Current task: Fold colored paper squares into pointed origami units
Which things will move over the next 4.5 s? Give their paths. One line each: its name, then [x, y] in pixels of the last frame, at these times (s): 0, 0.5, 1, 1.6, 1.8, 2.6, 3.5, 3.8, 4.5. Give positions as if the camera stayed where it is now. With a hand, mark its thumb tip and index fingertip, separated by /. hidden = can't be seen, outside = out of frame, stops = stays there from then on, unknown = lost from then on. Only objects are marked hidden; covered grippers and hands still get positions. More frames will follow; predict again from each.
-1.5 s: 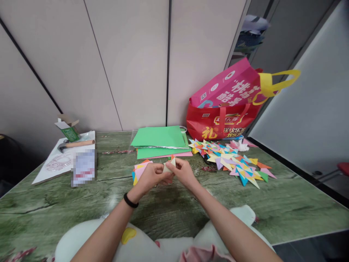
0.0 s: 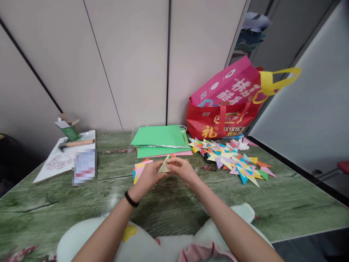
left hand: [169, 176]/[171, 167] [167, 166]/[162, 152] [165, 163]/[163, 154] [163, 161]/[160, 162] [161, 159]/[158, 160] [168, 165]/[165, 164] [166, 163]/[165, 156] [166, 162]/[165, 162] [166, 161]/[168, 162]
right hand: [167, 166]/[167, 163] [165, 172]/[163, 162] [166, 168]/[163, 164] [169, 161]/[167, 161] [170, 164]/[165, 157] [165, 167]/[166, 161] [168, 163]/[164, 161] [169, 163]/[164, 156] [166, 165]/[163, 156]

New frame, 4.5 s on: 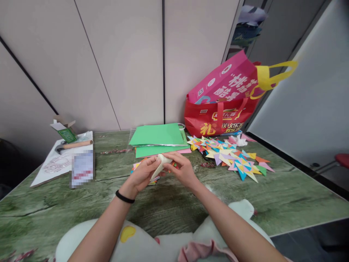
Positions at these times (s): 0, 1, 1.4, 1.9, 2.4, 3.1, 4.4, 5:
pale yellow-green origami paper: [161, 164] [163, 172] [162, 172] [161, 173] [164, 162] stops
left hand: [164, 160]/[166, 161] [163, 163]/[162, 160] [165, 164]/[163, 163] [165, 165]/[163, 165] [166, 165]/[166, 162] [163, 164]/[165, 165] [167, 166]/[162, 169] [163, 162]/[162, 169]
right hand: [164, 164]/[161, 155] [165, 164]/[162, 160] [166, 164]/[164, 161] [165, 166]/[165, 164] [167, 162]/[168, 162] [165, 164]/[165, 164] stops

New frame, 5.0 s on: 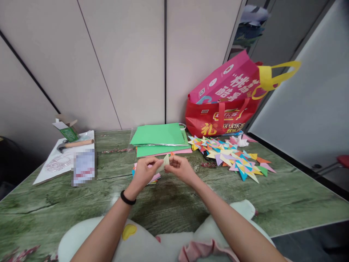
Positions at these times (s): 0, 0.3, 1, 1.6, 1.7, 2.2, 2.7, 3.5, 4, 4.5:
pale yellow-green origami paper: [166, 162] [164, 164] [181, 147] [178, 152] stops
pink paper square: [155, 176] [155, 176] [155, 176] [153, 172] [153, 171] [153, 150] [166, 161] stops
left hand: [164, 162]/[163, 168] [165, 162]/[162, 168] [156, 181]/[155, 170] [154, 182]/[152, 174] [154, 181]/[151, 175] [149, 152]/[150, 154] [165, 162]/[165, 161] [163, 160]/[161, 162] [162, 158]/[161, 156] [162, 158]/[161, 155]
right hand: [164, 168]/[165, 164] [164, 166]/[164, 165] [181, 149]/[183, 153] [179, 153]/[180, 156] [180, 154]/[181, 155] [170, 159]/[172, 148] [164, 167]/[163, 157] [169, 160]/[171, 156] [169, 161]/[169, 156] [168, 163]/[167, 156]

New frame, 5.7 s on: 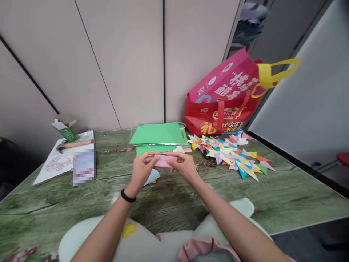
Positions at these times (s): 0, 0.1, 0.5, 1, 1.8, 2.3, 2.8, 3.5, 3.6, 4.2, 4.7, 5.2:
left hand: [161, 157]/[160, 155] [161, 157]/[159, 153] [161, 157]/[160, 154] [161, 156]/[159, 154] [161, 156]/[160, 154] [163, 159]/[161, 156] [163, 159]/[161, 156] [166, 161]/[163, 155] [169, 164]/[167, 159] [167, 164]/[167, 161] [163, 161]/[160, 162] [163, 161]/[160, 161]

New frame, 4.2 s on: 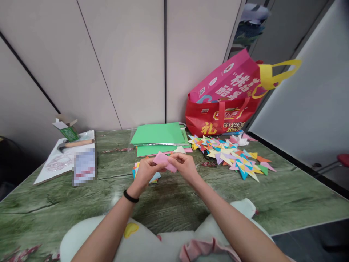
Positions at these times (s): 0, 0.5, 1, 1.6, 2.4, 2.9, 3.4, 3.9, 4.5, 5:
pink paper square: [165, 161] [167, 162] [167, 162] [166, 170] [167, 163] [164, 159] [164, 159] [166, 163] [163, 161] [168, 159]
left hand: [168, 164]/[167, 161] [164, 162]/[161, 162] [164, 161]/[161, 161] [166, 164]/[165, 161] [163, 160]/[163, 158] [160, 157]/[159, 156] [159, 157]/[159, 155] [162, 160]/[163, 159] [159, 158]/[160, 157] [159, 154]/[162, 157]
right hand: [168, 159]/[169, 161] [169, 159]/[169, 160] [169, 159]/[170, 161] [165, 165]/[166, 168] [164, 169]/[165, 164] [166, 165]/[169, 163] [167, 163]/[171, 163] [165, 169]/[168, 159] [174, 156]/[176, 153] [171, 158]/[169, 155]

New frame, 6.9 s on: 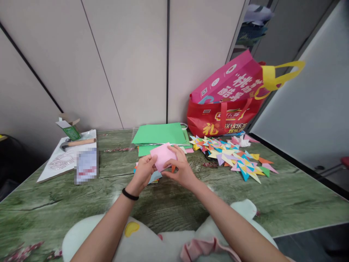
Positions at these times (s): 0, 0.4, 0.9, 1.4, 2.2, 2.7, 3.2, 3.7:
pink paper square: [162, 156] [165, 154] [171, 158] [168, 156] [172, 155] [171, 156] stops
left hand: [161, 155]/[163, 155] [164, 158]/[166, 152] [169, 163]/[171, 155] [167, 162]/[168, 158] [167, 163]/[169, 157] [167, 163]/[170, 159] [169, 167]/[170, 162] [168, 164]/[169, 159]
right hand: [164, 172]/[165, 168] [164, 168]/[165, 167] [169, 161]/[170, 163] [168, 163]/[170, 161] [168, 163]/[169, 159] [167, 162]/[169, 159] [166, 166]/[168, 162] [168, 164]/[170, 159]

